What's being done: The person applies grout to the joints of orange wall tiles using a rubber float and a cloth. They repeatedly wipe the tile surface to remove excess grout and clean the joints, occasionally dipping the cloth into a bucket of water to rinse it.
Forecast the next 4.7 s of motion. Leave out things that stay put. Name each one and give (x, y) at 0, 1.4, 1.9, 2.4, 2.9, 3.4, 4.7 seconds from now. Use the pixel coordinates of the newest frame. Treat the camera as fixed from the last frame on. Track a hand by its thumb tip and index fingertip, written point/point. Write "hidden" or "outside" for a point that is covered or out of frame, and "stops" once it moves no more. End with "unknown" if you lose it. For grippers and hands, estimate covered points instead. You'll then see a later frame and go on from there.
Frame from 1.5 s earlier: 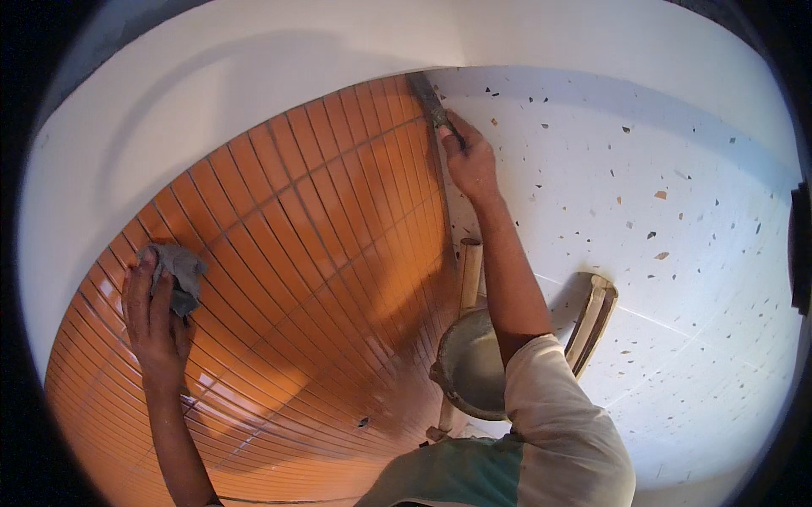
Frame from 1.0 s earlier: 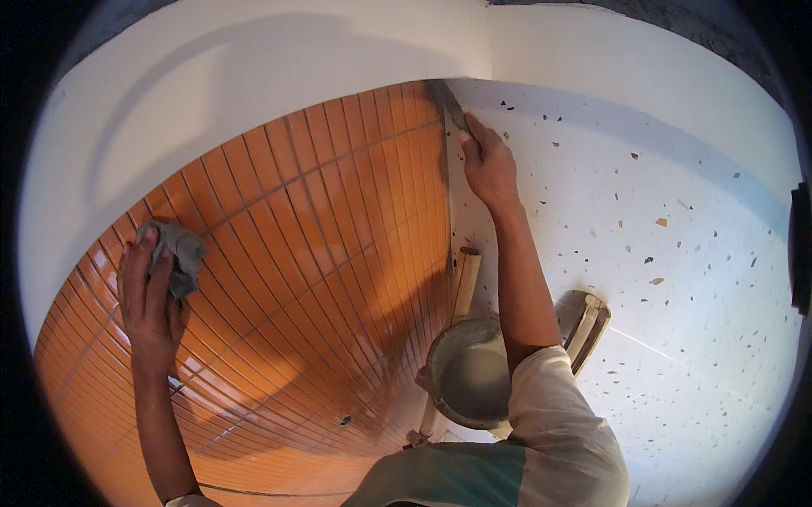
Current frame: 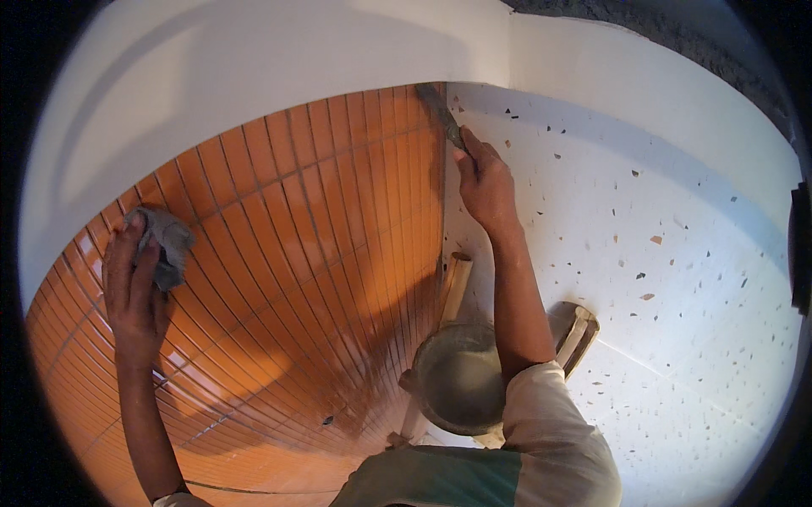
grey wiping cloth: (166, 245) (387, 125) (447, 121) (422, 107) (240, 157) (109, 447) (481, 363)
green-handled putty knife: (449, 124) (550, 176) (618, 235) (578, 242) (506, 228) (359, 302) (515, 350)
left hand: (145, 272)/(155, 241) (374, 145)/(384, 114) (436, 146)/(436, 133) (419, 130)/(416, 114) (225, 196)/(226, 149) (136, 449)/(123, 452) (483, 373)/(480, 367)
right hand: (459, 149)/(466, 129) (552, 217)/(564, 184) (619, 275)/(632, 246) (591, 276)/(599, 248) (540, 257)/(547, 222) (439, 261)/(441, 218) (525, 359)/(527, 342)

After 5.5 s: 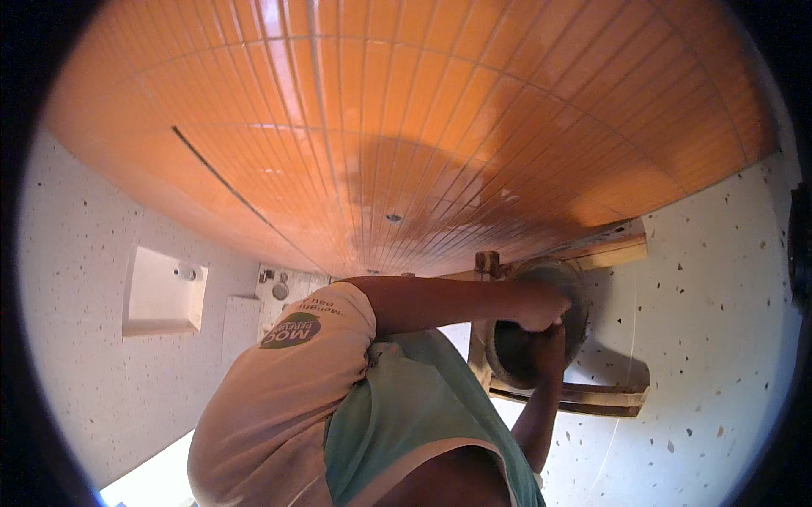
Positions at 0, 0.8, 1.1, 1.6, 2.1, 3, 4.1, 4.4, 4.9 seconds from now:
grey wiping cloth: (560, 314) (575, 324) (583, 318) (589, 323) (687, 183) (355, 33) (366, 61) outside (253, 193)
left hand: (548, 325)/(565, 308) (589, 283)/(578, 301) (596, 303)/(578, 318) (597, 324)/(583, 325) (542, 235)/(546, 221) (398, 161)/(360, 107) (399, 69)/(324, 41) outside (250, 182)/(251, 175)
right hand: (532, 322)/(537, 311) (582, 340)/(597, 313) (589, 326)/(586, 325) (579, 331)/(580, 323) (715, 220)/(711, 183) (407, 60)/(379, 24) outside outside outside

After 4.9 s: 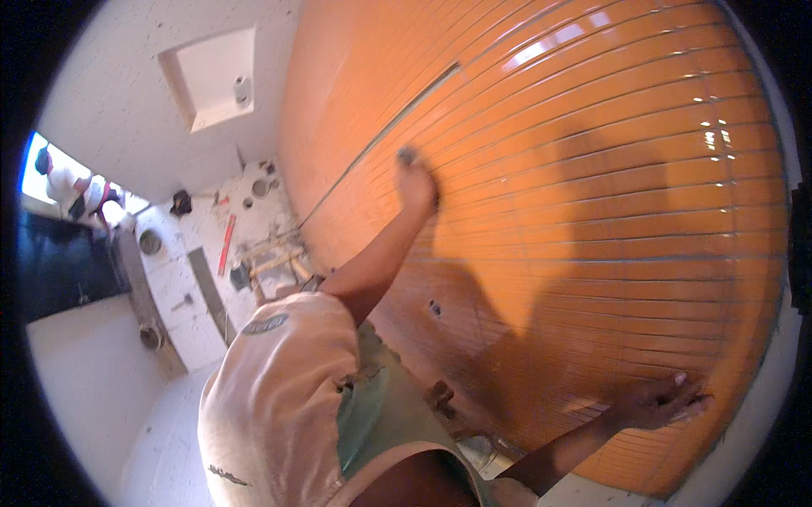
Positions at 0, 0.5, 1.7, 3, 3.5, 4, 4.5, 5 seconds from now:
grey wiping cloth: (409, 160) (413, 149) outside (711, 107) (595, 424) (563, 437) (530, 385) (486, 320)
left hand: (421, 154)/(424, 150) (423, 154)/(412, 146) outside (705, 150)/(705, 107) (581, 423)/(605, 434) (547, 423)/(562, 434) (606, 419)/(622, 424) (473, 312)/(480, 313)
right hand: (681, 377)/(698, 381) (689, 371)/(708, 378) (670, 354)/(693, 354) (628, 422)/(652, 420) outside outside outside outside

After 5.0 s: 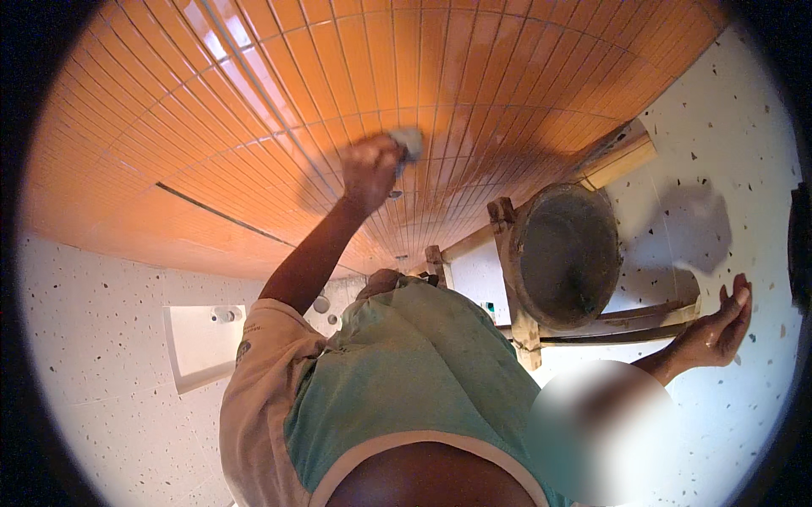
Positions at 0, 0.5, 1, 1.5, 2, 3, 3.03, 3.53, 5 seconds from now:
grey wiping cloth: (403, 146) (353, 176) (364, 148) (346, 105) (169, 57) (216, 206) (221, 211) (235, 210) (144, 219)
left hand: (391, 158)/(391, 153) (350, 175)/(334, 168) (365, 155)/(352, 150) (358, 125)/(336, 120) (200, 61)/(172, 68) (226, 199)/(223, 197) (230, 204)/(229, 202) (245, 206)/(243, 204) (137, 208)/(143, 201)
right hand: (744, 291)/(743, 283) (738, 267)/(736, 259) (739, 225)/(736, 216) (752, 256)/(751, 247) (754, 242)/(751, 227) (621, 5)/outside outside outside outside

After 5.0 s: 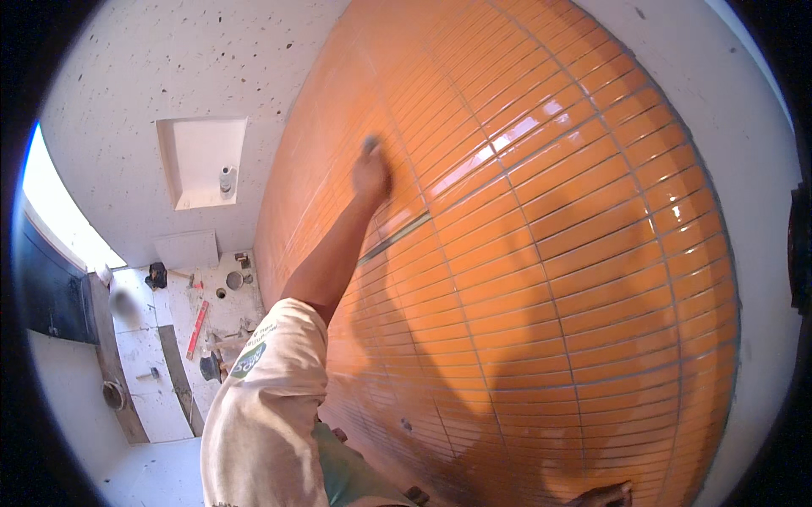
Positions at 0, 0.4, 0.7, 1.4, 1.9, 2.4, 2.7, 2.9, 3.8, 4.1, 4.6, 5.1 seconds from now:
grey wiping cloth: (372, 146) (383, 126) (414, 99) (404, 103) (361, 140) (363, 151) (371, 140) (363, 150) (458, 78) (442, 125) (424, 173) (514, 168)
left hand: (389, 141)/(390, 143) (390, 137)/(386, 134) (421, 109)/(418, 101) (400, 113)/(394, 109) (372, 138)/(363, 138) (368, 156)/(363, 151) (372, 154)/(367, 150) (369, 158)/(364, 151) (455, 94)/(450, 85) (449, 137)/(448, 125) (428, 183)/(424, 172) (506, 182)/(507, 162)

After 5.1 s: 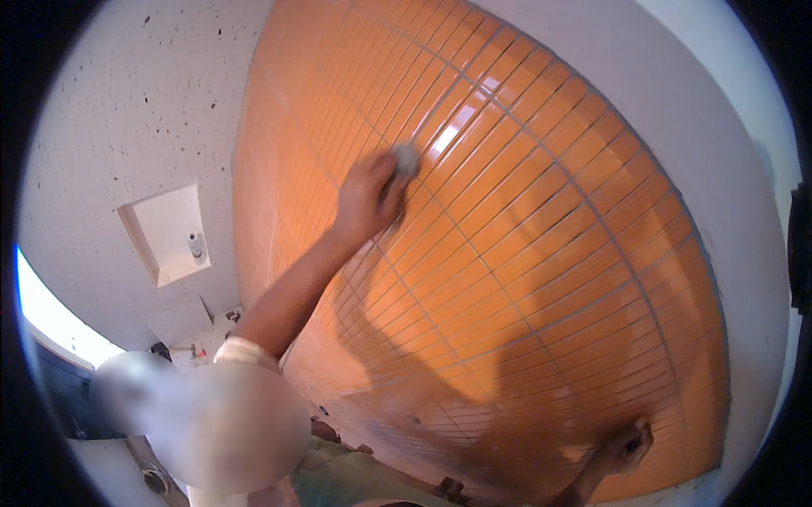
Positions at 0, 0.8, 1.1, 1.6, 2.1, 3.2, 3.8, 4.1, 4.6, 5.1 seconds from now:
grey wiping cloth: (405, 160) (451, 298) (412, 283) (431, 283) (420, 306) (427, 305) (411, 307) (415, 307) (426, 309) (427, 307)
green-handled putty knife: hidden hidden hidden hidden hidden (434, 145) (409, 145) (412, 174) (422, 141) (411, 182)
left hand: (401, 175)/(396, 157) (449, 311)/(453, 294) (417, 302)/(412, 277) (437, 303)/(427, 274) (423, 323)/(415, 297) (436, 328)/(427, 307) stops
right hand: (642, 421)/(641, 421) (575, 474)/(577, 467) outside outside outside (430, 147)/(425, 135) (388, 161)/(390, 144) (403, 179)/(397, 162) (415, 147)/(408, 132) (408, 180)/(402, 173)

